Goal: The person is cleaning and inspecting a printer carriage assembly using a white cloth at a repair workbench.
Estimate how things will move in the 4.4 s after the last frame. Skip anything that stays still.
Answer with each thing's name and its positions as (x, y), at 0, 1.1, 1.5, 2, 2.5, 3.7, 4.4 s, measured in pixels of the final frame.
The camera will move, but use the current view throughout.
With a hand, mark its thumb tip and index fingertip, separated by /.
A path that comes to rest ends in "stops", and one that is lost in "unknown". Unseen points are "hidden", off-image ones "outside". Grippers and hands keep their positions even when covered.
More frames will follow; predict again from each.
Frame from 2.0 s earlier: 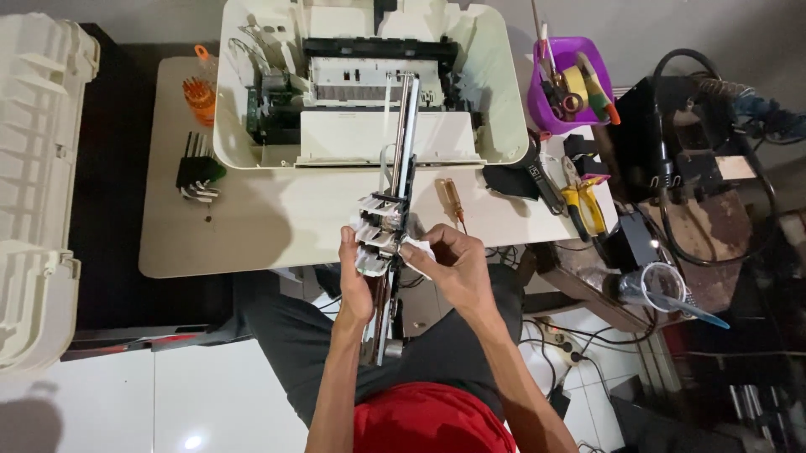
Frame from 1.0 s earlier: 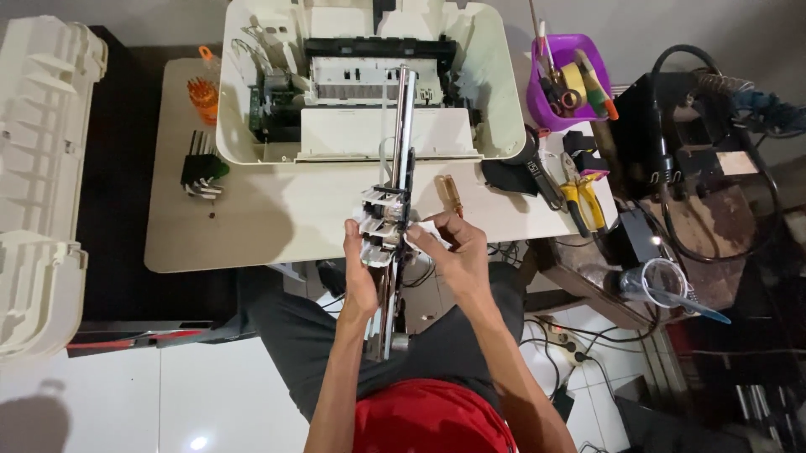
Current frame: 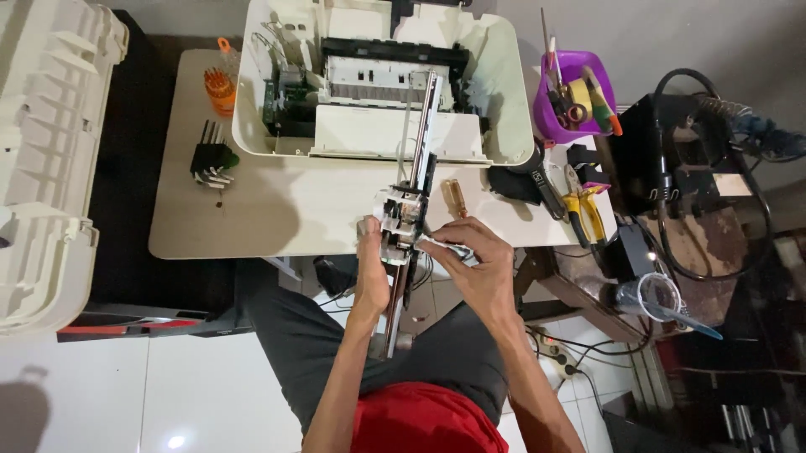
left hand: (381, 236)/(377, 217) (374, 236)/(375, 210) (377, 236)/(376, 212) (377, 229)/(379, 210) (380, 235)/(381, 212) (385, 218)/(385, 194) (384, 227)/(382, 211)
right hand: (424, 241)/(432, 238) (444, 243)/(446, 254) (436, 253)/(427, 248) (430, 246)/(436, 233) (429, 242)/(435, 239) (405, 234)/(430, 227) (425, 238)/(439, 232)

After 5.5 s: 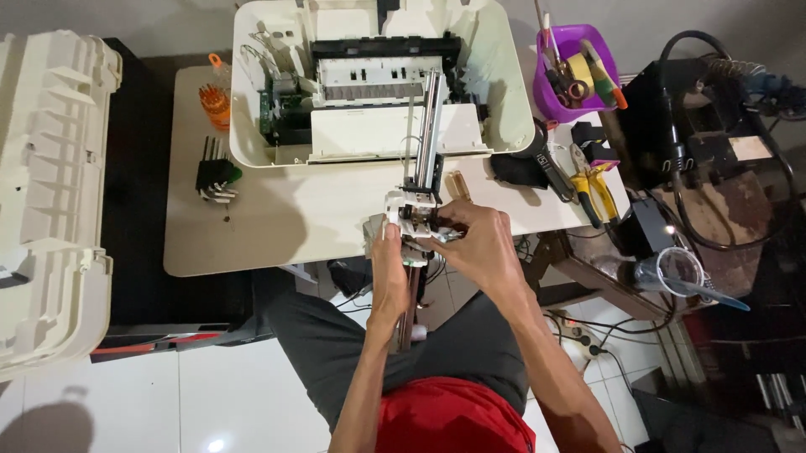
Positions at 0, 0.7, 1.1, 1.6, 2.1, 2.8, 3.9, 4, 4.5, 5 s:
small white cleaning cloth: (446, 235) (443, 237) (444, 236) (446, 238) (446, 237) (446, 245) (458, 249) (458, 250) (435, 259) (424, 263)
left hand: (392, 228)/(387, 217) (388, 231)/(387, 223) (387, 238)/(389, 229) (389, 233)/(392, 222) (395, 221)/(394, 214) (391, 230)/(392, 220) (362, 236)/(366, 218) (364, 237)/(366, 218) (366, 235)/(365, 221) (387, 234)/(381, 217)
right hand: (426, 238)/(435, 215) (426, 239)/(436, 216) (425, 237)/(435, 216) (429, 237)/(432, 217) (431, 239)/(431, 216) (431, 244)/(436, 230) (445, 242)/(451, 237) (441, 243)/(447, 236) (428, 259)/(421, 242) (443, 254)/(409, 244)

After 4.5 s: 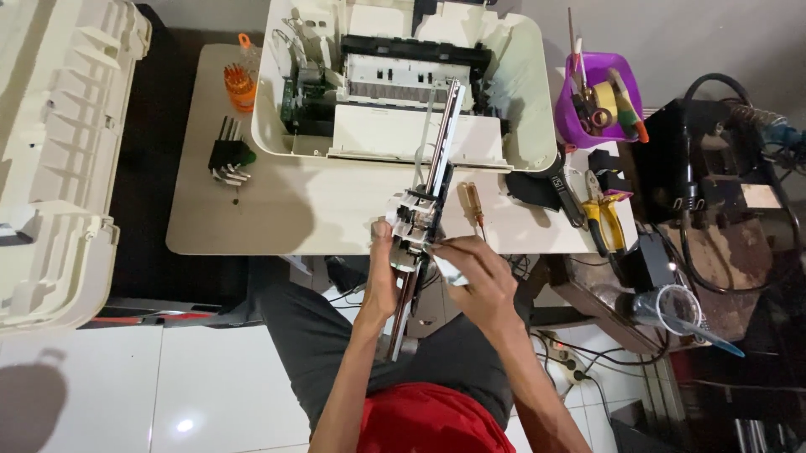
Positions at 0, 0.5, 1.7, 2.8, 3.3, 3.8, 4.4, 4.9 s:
left hand: (377, 232)/(376, 218) (397, 234)/(391, 216) (399, 233)/(394, 210) (385, 229)/(384, 207) (388, 221)/(385, 202) (386, 219)/(385, 205) (384, 224)/(386, 207) (386, 215)/(388, 207)
right hand: (440, 264)/(434, 247) (453, 261)/(422, 246) (462, 262)/(430, 247) (468, 257)/(433, 252) (451, 259)/(422, 256) (446, 256)/(418, 252) (447, 253)/(428, 245) (451, 261)/(424, 254)

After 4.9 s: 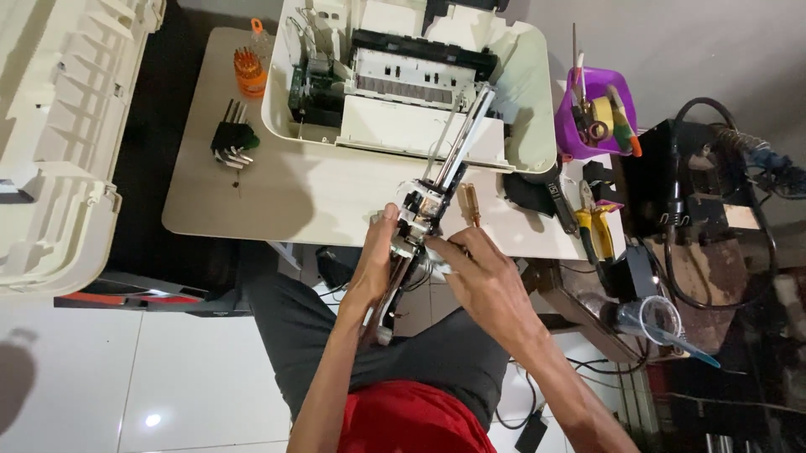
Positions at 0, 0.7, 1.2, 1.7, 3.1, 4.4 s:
small white cleaning cloth: (438, 259) (461, 262) (433, 258) (430, 264) (437, 261) (466, 256)
left hand: (393, 207)/(392, 202) (389, 216)/(390, 200) (395, 207)/(392, 197) (406, 229)/(409, 198) (392, 208)/(392, 199) (382, 223)/(387, 201)
right hand: (455, 257)/(429, 248) (452, 255)/(444, 246) (444, 252)/(423, 243) (451, 248)/(425, 241) (454, 252)/(425, 245) (456, 262)/(465, 274)

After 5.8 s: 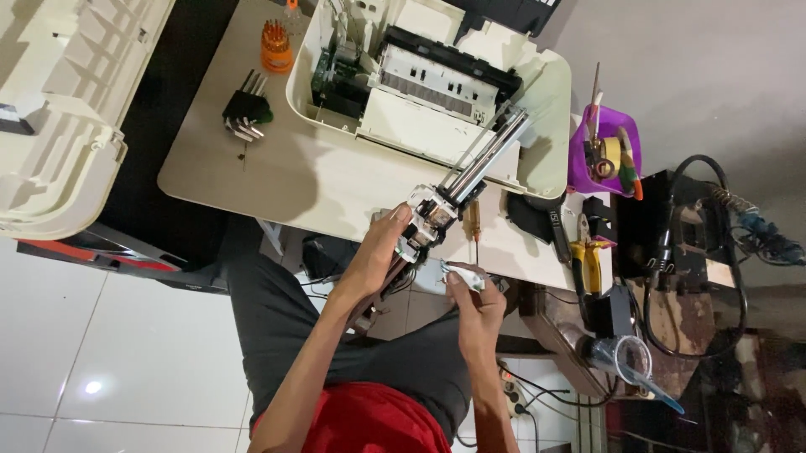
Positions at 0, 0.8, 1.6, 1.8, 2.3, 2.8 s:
small white cleaning cloth: (463, 276) (434, 259) (444, 263) (438, 256) (465, 264) (528, 264)
left hand: (402, 220)/(411, 199) (419, 214)/(418, 200) (417, 211)/(427, 205) (419, 210)/(429, 201) (411, 214)/(417, 195) (408, 224)/(397, 209)
right hand: (452, 274)/(446, 274) (454, 258)/(423, 245) (467, 263)/(441, 249) (451, 261)/(446, 255) (471, 265)/(458, 245) (528, 263)/(518, 290)

